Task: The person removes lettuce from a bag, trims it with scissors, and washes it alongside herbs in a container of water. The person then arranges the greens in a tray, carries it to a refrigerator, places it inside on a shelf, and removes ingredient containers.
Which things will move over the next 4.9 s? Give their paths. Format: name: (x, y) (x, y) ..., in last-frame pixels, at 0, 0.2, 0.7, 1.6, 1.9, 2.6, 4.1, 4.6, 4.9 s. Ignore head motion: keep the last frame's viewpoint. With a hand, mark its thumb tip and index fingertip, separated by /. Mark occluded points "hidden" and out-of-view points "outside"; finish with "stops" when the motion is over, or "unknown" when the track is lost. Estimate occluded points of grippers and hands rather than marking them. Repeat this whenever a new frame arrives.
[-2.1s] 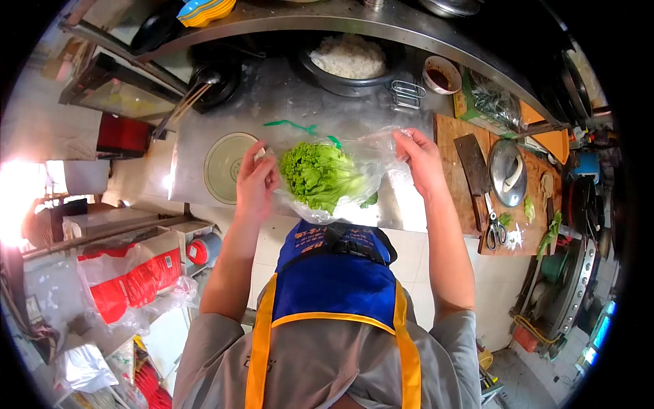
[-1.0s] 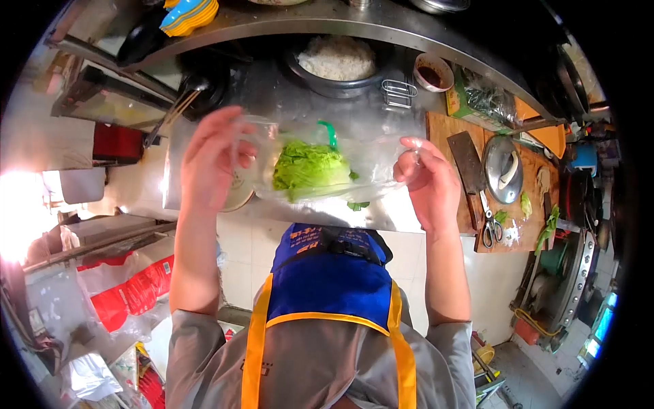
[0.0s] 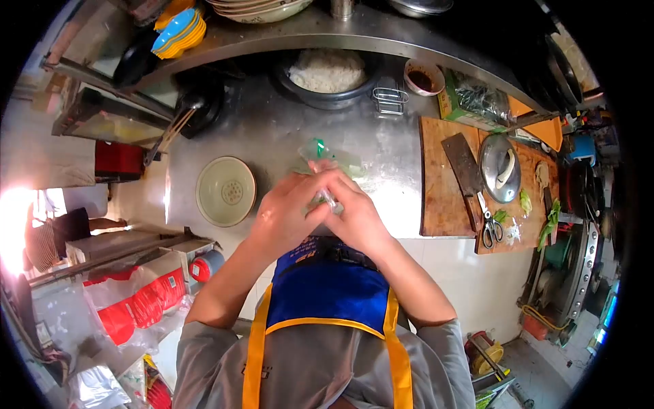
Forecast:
clear plastic bag of lettuce: (327, 169) (324, 177) (297, 198) outside outside outside outside outside outside
white plastic bucket: hidden hidden hidden (246, 397) (246, 397) (246, 397) outside outside outside
left hand: (324, 207)/(332, 169) (307, 201)/(317, 180) (269, 201)/(271, 184) outside outside outside outside outside outside
right hand: (321, 209)/(315, 174) (328, 208)/(331, 193) (352, 187)/(343, 184) outside outside outside outside outside outside

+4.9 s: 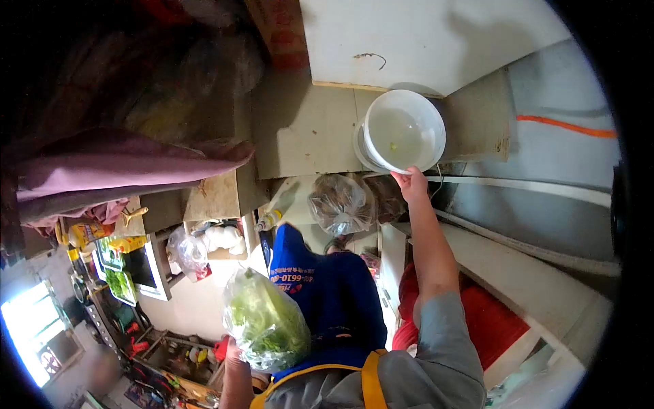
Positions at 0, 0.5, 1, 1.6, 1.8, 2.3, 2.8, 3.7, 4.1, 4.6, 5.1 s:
clear plastic bag of lettuce: (266, 322) (156, 317) hidden hidden hidden hidden hidden hidden hidden hidden hidden
white plastic bucket: (403, 132) (425, 140) (425, 140) (425, 140) (425, 140) (425, 140) (425, 140) (425, 140) (425, 140) (425, 140) hidden
left hand: (242, 339)/(247, 315) (140, 334)/(175, 254) unknown
right hand: (409, 164)/(406, 160) (472, 61)/(463, 72) unknown

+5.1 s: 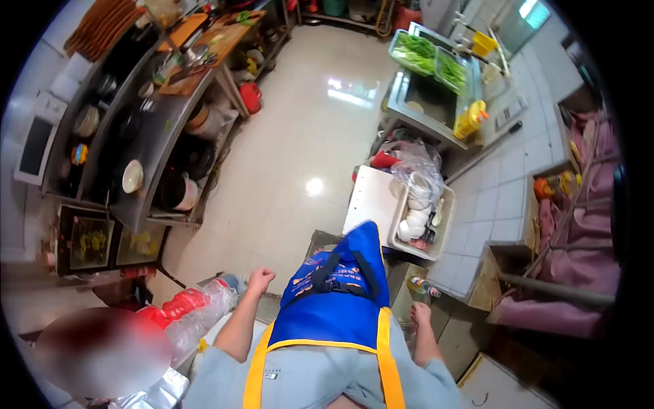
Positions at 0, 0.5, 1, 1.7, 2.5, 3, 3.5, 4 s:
left hand: (274, 276)/(272, 276) (239, 256)/(241, 258) (240, 144)/(241, 146) (313, 29)/(314, 33) (401, 39)/(399, 40) (406, 39)/(404, 42) (404, 43)/(403, 44) (408, 48)/(406, 52)
right hand: (414, 303)/(412, 305) (354, 170)/(355, 172) (333, 103)/(335, 105) (370, 49)/(371, 52) (407, 41)/(410, 46) (410, 44)/(413, 51) stops

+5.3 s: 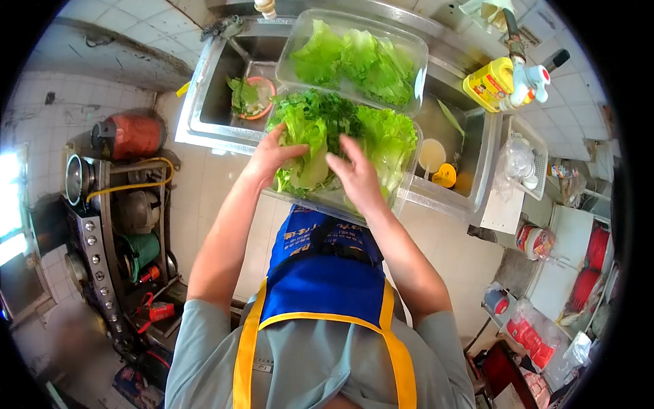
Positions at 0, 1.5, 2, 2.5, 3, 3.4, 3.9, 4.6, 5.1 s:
small pale lettuce piece: hidden (391, 200) (390, 201) (310, 117) (303, 115) (299, 111) (289, 115) stops
pale-stemmed lettuce leaves: hidden hidden hidden hidden hidden hidden (381, 147) (400, 163) (384, 173)
left hand: (307, 147)/(291, 125) (384, 201)/(375, 187) (391, 202)/(383, 187) (312, 124)/(302, 100) (295, 120)/(283, 104) (304, 147)/(307, 127) (371, 181)/(354, 159) (395, 176)/(391, 172) (371, 172)/(376, 172)
right hand: (328, 157)/(343, 139) (420, 187)/(420, 177) (433, 185)/(432, 176) (359, 172)/(356, 174) (371, 167)/(370, 162) (320, 149)/(324, 139) (415, 178)/(413, 172) (430, 193)/(424, 189) (395, 187)/(385, 191)

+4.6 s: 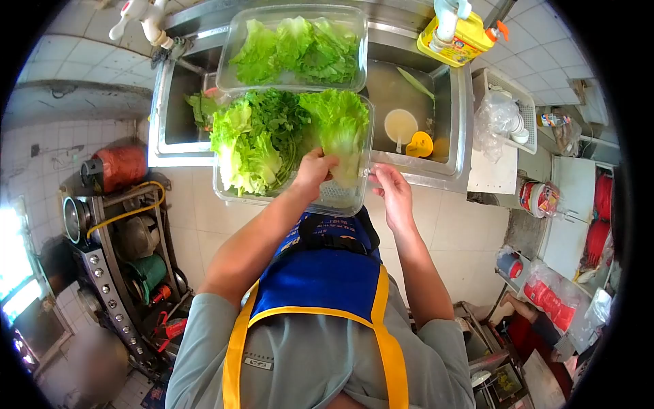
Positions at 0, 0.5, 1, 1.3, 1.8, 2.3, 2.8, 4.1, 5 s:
pale-stemmed lettuce leaves: (341, 143) (317, 159) (364, 148) (362, 149) (349, 154) (329, 159) (328, 185) (353, 238) (357, 393)
left hand: (339, 159)/(337, 155) (306, 161)/(313, 159) (312, 191)/(303, 183) (317, 167)/(311, 159) (301, 168)/(295, 166) (345, 210)/(345, 201) (315, 194)/(334, 164) (317, 188)/(350, 198) (358, 400)/(363, 387)
right hand: (380, 170)/(375, 167) (333, 171)/(328, 178) (374, 161)/(370, 152) (367, 167)/(366, 155) (357, 167)/(354, 154) (348, 173)/(341, 167) (346, 165)/(335, 174) (384, 275)/(379, 271) outside

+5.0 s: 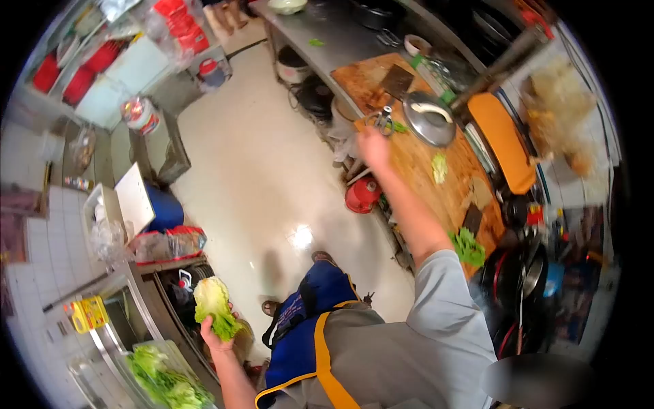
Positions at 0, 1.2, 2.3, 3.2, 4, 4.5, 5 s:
black-handled scissors: (384, 119) outside outside (131, 376) (120, 371) (110, 384) (114, 388)
pale-stemmed lettuce leaves: (216, 307) outside outside (145, 407) hidden hidden hidden
large green lettuce leaf: (151, 360) (151, 360) (151, 360) (151, 360) (136, 361) (135, 373) (142, 369)
left hand: (208, 317)/(212, 296) outside outside outside/(140, 403) (123, 385)/(120, 383) (120, 399)/(116, 398) (122, 403)/(120, 403)
right hand: (360, 135)/(364, 133) outside outside (138, 382)/(133, 373) (127, 378)/(123, 367) (114, 387)/(117, 383) (126, 393)/(115, 384)

